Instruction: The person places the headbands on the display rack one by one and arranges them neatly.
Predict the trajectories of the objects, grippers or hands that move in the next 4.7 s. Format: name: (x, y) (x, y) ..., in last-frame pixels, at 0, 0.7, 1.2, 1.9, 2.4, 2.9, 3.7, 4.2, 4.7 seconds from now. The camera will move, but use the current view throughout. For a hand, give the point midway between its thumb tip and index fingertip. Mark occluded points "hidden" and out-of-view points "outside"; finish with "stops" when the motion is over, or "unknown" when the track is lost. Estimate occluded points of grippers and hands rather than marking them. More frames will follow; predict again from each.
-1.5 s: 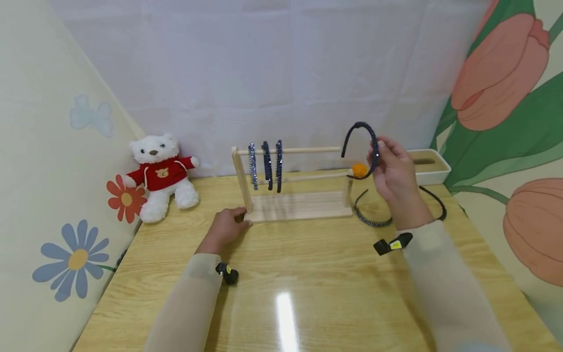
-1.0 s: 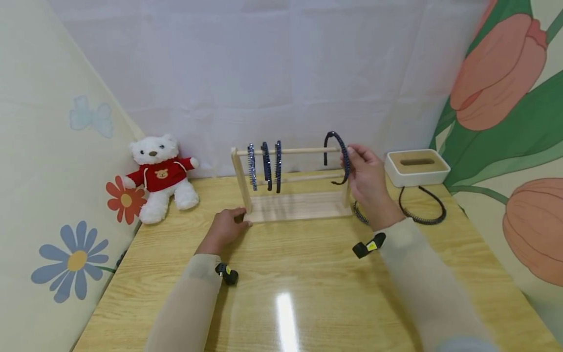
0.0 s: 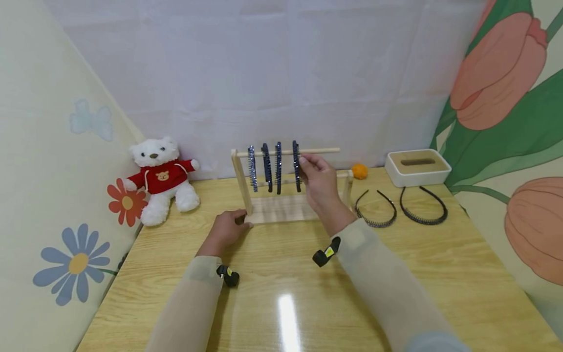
right hand: (281, 157) (275, 157) (275, 158) (278, 159) (284, 161) (304, 202) (368, 221) stops

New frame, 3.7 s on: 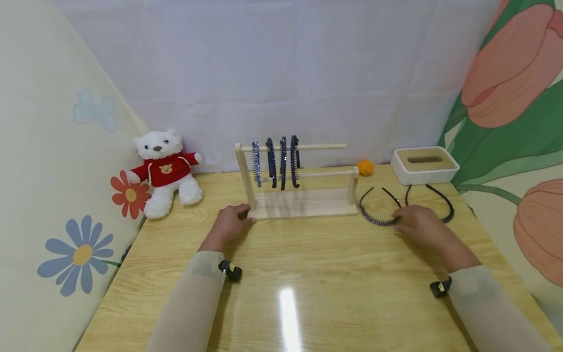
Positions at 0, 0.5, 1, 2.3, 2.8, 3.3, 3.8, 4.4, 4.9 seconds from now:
silver-blue rhinestone headband: (379, 212) (379, 212) (380, 213) (402, 173) (393, 151) (367, 148) (353, 156) (331, 160) (314, 161)
right hand: (372, 220) (373, 221) (372, 221) (389, 165) (380, 141) (353, 141) (339, 151) (315, 157) (296, 159)

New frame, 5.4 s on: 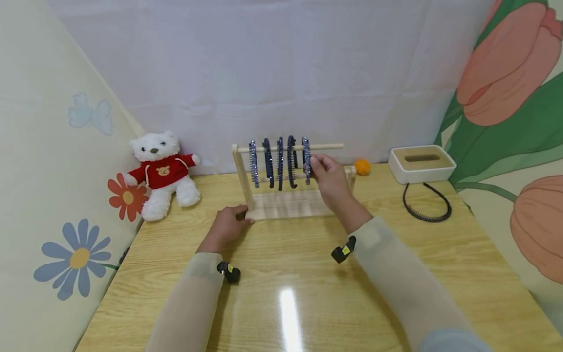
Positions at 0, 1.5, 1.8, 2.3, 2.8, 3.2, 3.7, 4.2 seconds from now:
black beaded headband: (428, 206) (428, 206) (428, 206) (428, 206) (419, 209) (412, 213) (383, 218) (383, 209)
right hand: (289, 159) (298, 163) (319, 182) (382, 209) (413, 216) (406, 221) (372, 223) (383, 190)

